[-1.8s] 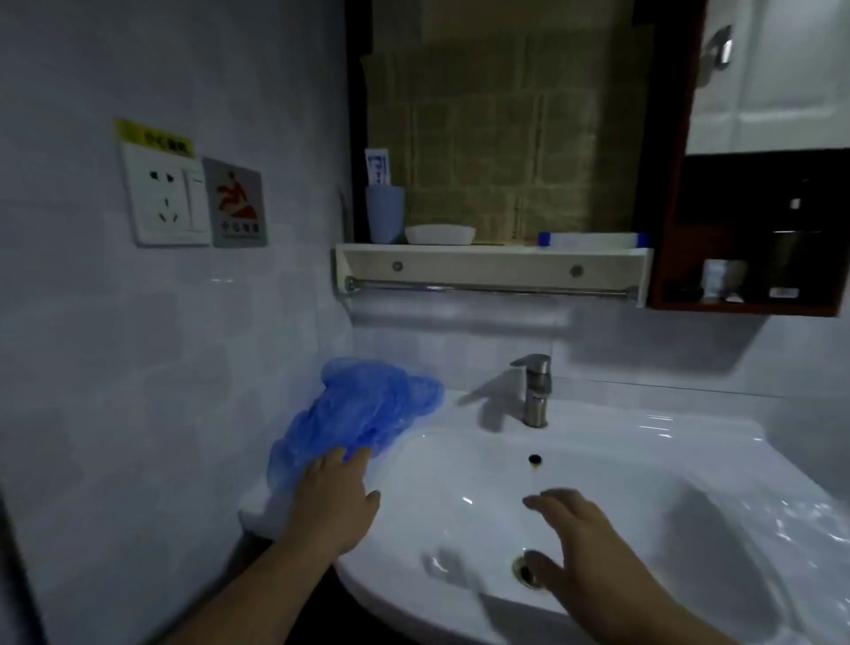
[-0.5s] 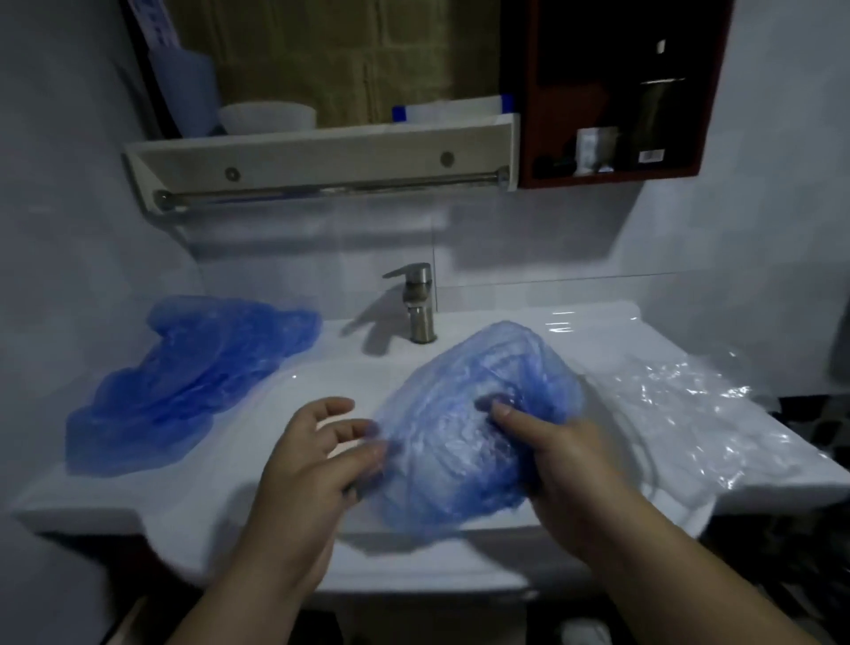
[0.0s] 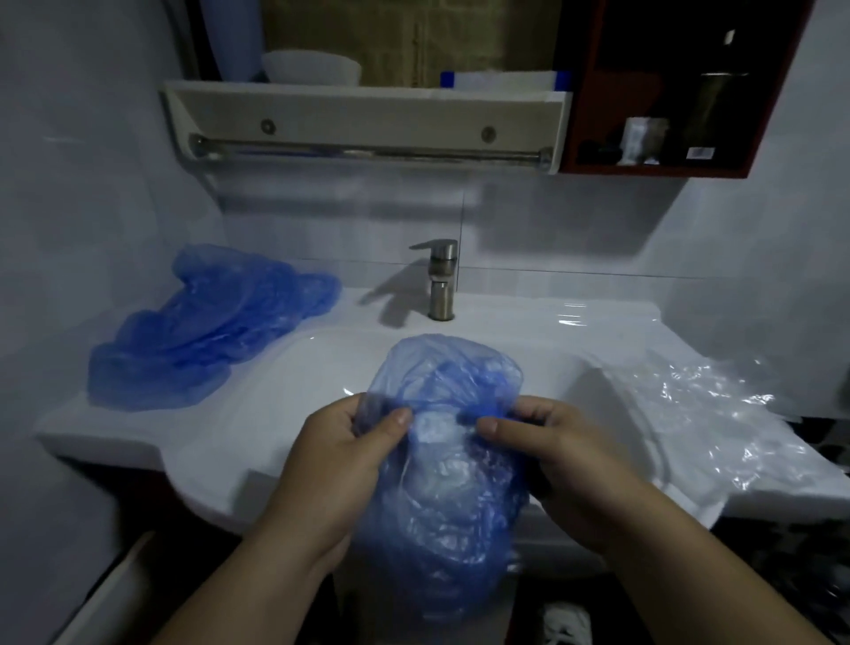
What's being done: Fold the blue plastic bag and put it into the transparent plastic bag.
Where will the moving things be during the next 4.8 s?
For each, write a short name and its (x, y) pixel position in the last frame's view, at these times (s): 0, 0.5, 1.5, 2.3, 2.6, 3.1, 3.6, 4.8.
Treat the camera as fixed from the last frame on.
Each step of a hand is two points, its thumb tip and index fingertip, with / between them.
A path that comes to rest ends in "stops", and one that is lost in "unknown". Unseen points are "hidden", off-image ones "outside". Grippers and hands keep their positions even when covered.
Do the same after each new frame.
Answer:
blue plastic bag: (441, 472) (440, 470) (486, 504) (473, 491) (467, 492) (465, 500) (417, 517) (486, 532)
left hand: (406, 412)/(414, 421) (400, 413)/(379, 394) (439, 565)/(478, 477) (427, 484)/(419, 492) (413, 453)/(404, 439) (426, 464)/(413, 457) (400, 469)/(381, 427) (448, 570)/(473, 520)
right hand: (467, 436)/(462, 432) (470, 438)/(463, 426) (516, 472)/(512, 453) (540, 510)/(535, 513) (525, 460)/(515, 451) (497, 467)/(472, 438) (429, 503)/(434, 500) (509, 613)/(477, 455)

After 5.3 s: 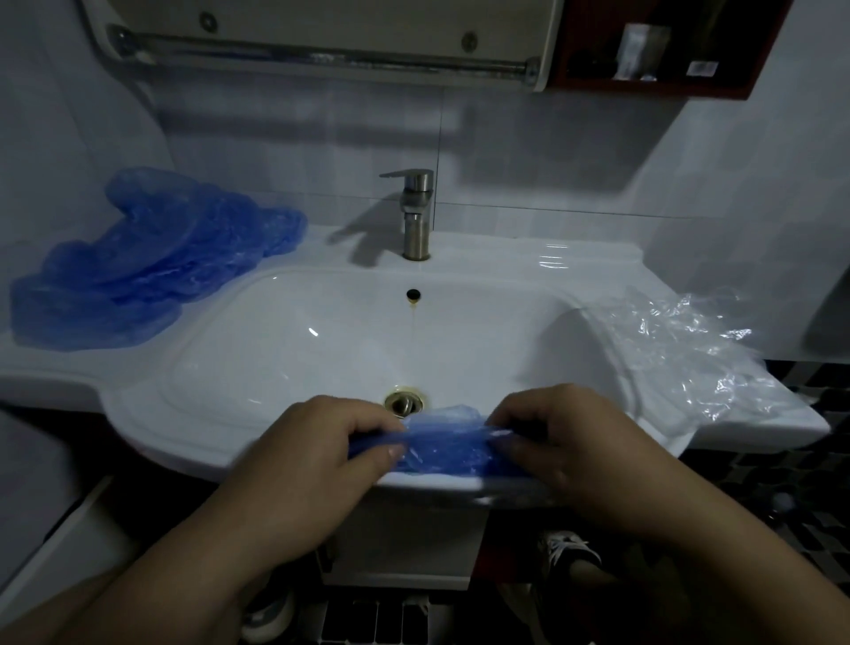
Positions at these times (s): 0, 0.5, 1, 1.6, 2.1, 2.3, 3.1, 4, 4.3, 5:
blue plastic bag: (445, 446) (444, 438) (380, 448) (451, 455) (445, 450) (446, 444) (372, 452) (407, 472) (422, 433) (424, 428)
left hand: (405, 441)/(409, 451) (409, 412)/(399, 405) (327, 405)/(307, 380) (435, 497)/(434, 456) (405, 421)/(405, 432) (409, 413)/(401, 427) (342, 405)/(361, 390) (399, 455)/(428, 469) (407, 492)/(419, 478) (426, 453)/(417, 459)
right hand: (487, 436)/(487, 446) (476, 416)/(461, 377) (433, 503)/(418, 406) (474, 497)/(455, 440) (484, 428)/(464, 432) (487, 414)/(461, 405) (442, 445)/(413, 426) (405, 504)/(413, 472) (429, 461)/(441, 488) (414, 486)/(417, 469)

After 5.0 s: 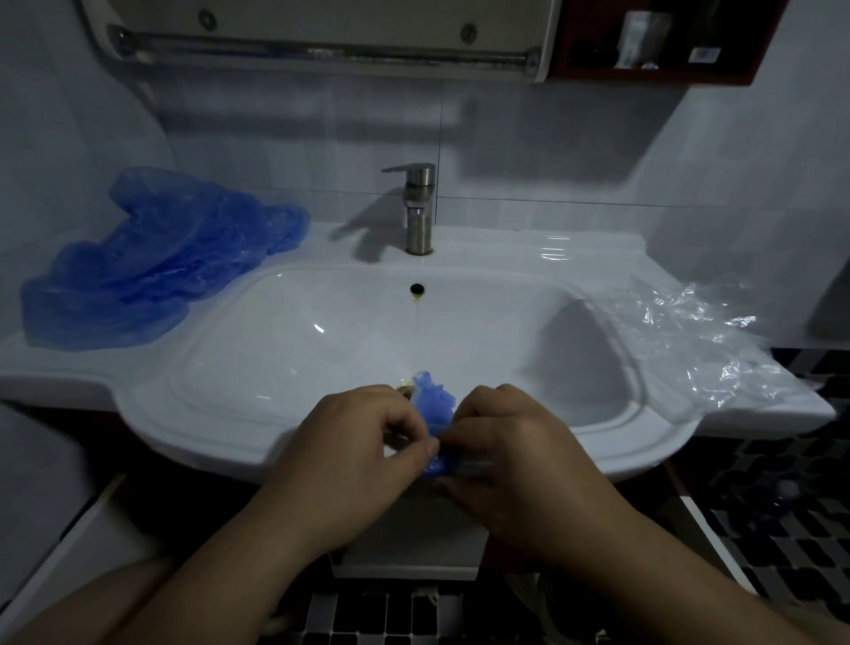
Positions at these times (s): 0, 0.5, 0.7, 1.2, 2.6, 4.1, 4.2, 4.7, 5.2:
blue plastic bag: (433, 419) (433, 412) (429, 407) (432, 418) (430, 420) (433, 445) (432, 444) (436, 444) (666, 286)
left hand: (436, 444)/(427, 450) (439, 435)/(438, 414) (435, 439)/(432, 440) (459, 475)/(455, 461) (426, 436)/(418, 433) (437, 441)/(428, 449) (435, 427)/(420, 447) (442, 430)/(439, 437) (491, 370)/(498, 330)
right hand: (425, 476)/(427, 460) (445, 441)/(449, 429) (458, 446)/(437, 445) (441, 474)/(456, 469) (450, 432)/(448, 427) (436, 439)/(436, 443) (439, 426)/(432, 415) (438, 433)/(436, 428) (673, 289)/(680, 282)

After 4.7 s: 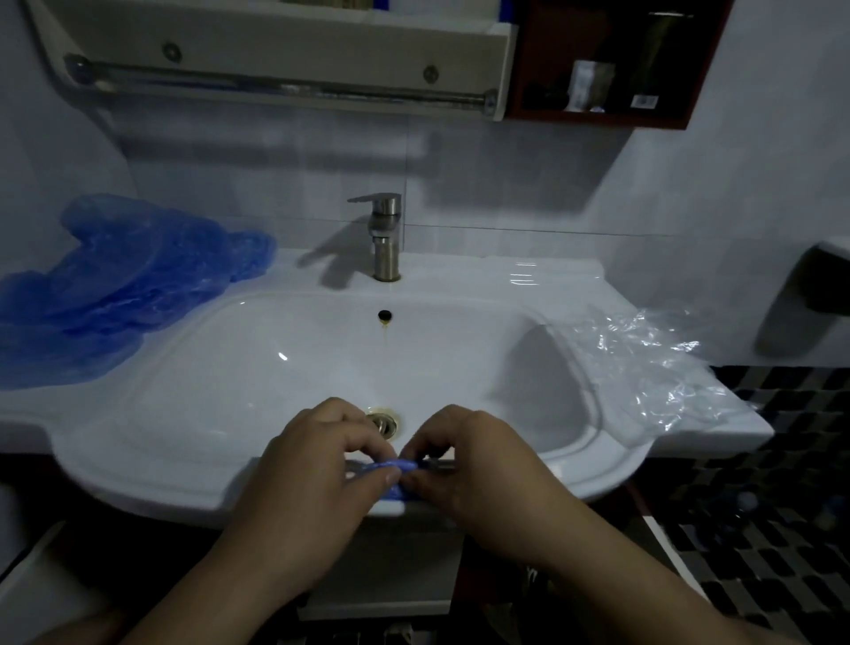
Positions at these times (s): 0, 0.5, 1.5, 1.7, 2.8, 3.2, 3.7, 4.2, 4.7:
blue plastic bag: (394, 479) (616, 315) (481, 351) (463, 352) (363, 365) (323, 370) (354, 394) (388, 425) (501, 352)
transparent plastic bag: hidden hidden (414, 360) (377, 354) (348, 344) (353, 361) (403, 379) (408, 393) (509, 326)
left hand: (401, 463)/(397, 472) (450, 400)/(455, 361) (370, 345)/(404, 353) (336, 348)/(350, 374) (381, 372)/(390, 368) (411, 413)/(421, 407) (351, 365)/(350, 343) (395, 413)/(368, 376) (446, 360)/(433, 349)
right hand: (397, 467)/(395, 461) (620, 318)/(626, 312) (494, 355)/(491, 348) (474, 353)/(476, 349) (376, 379)/(362, 369) (391, 479)/(324, 408) (400, 418)/(361, 397) (463, 364)/(479, 343) (531, 342)/(524, 348)

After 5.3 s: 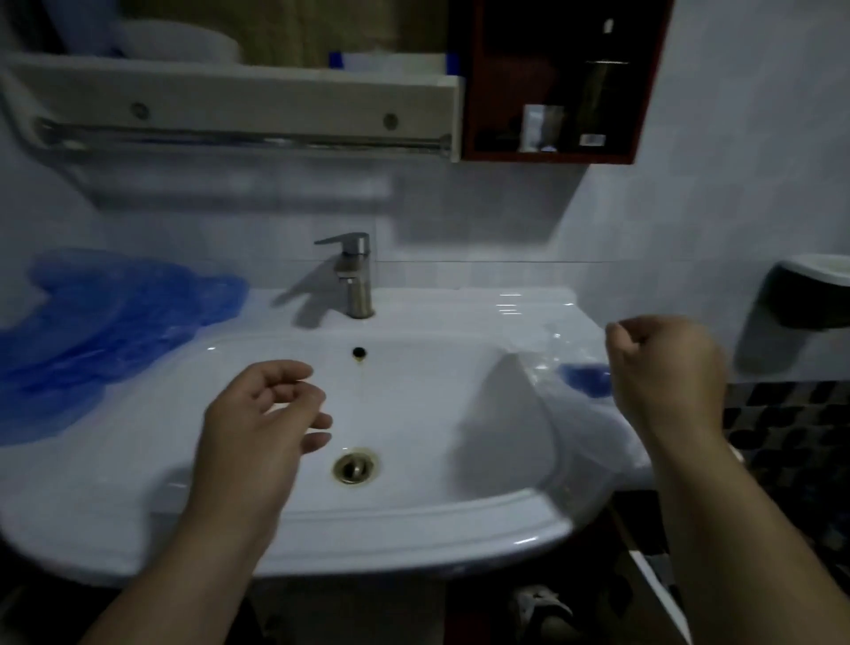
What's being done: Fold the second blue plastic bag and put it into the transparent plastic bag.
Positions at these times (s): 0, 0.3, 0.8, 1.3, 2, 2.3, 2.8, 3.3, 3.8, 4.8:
blue plastic bag: hidden hidden (82, 319) (91, 215) (364, 387) (351, 450) (296, 488) (304, 488) (328, 455) (335, 519)
left hand: (314, 389)/(314, 370) (231, 391)/(227, 369) (111, 371)/(103, 351) (70, 223)/(97, 210) (274, 414)/(264, 391) (265, 379)/(303, 384) (224, 384)/(232, 386) (219, 373)/(283, 388) (204, 397)/(186, 317) (291, 554)/(280, 554)
right hand: (618, 325)/(613, 351) (378, 389)/(372, 396) (272, 424)/(264, 434) (296, 389)/(301, 412) (427, 347)/(409, 329) (390, 363)/(372, 353) (334, 433)/(328, 430) (336, 449)/(319, 419) (359, 430)/(368, 432) (392, 540)/(379, 520)

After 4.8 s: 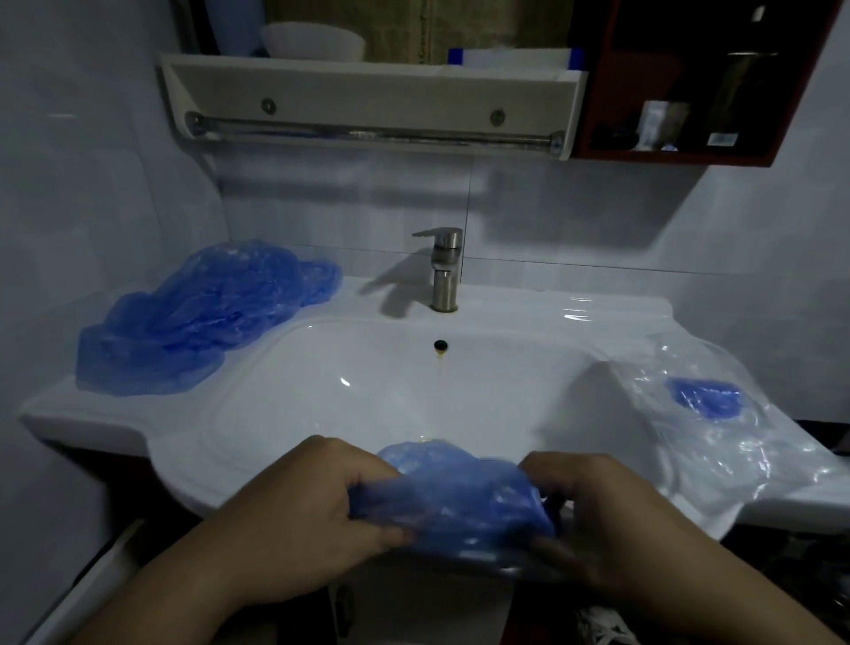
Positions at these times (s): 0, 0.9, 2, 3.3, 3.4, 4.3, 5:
blue plastic bag: (452, 503) (454, 499) (425, 545) (468, 508) (464, 508) (416, 509) (474, 518)
left hand: (410, 529)/(397, 528) (406, 453)/(402, 449) (478, 560)/(463, 434) (419, 479)/(421, 467) (417, 465)/(414, 457) (384, 445)/(375, 415) (449, 559)/(452, 507)
right hand: (505, 533)/(491, 511) (536, 474)/(518, 432) (425, 523)/(423, 500) (517, 493)/(513, 504) (509, 481)/(511, 486) (427, 549)/(430, 463) (480, 566)/(448, 462)

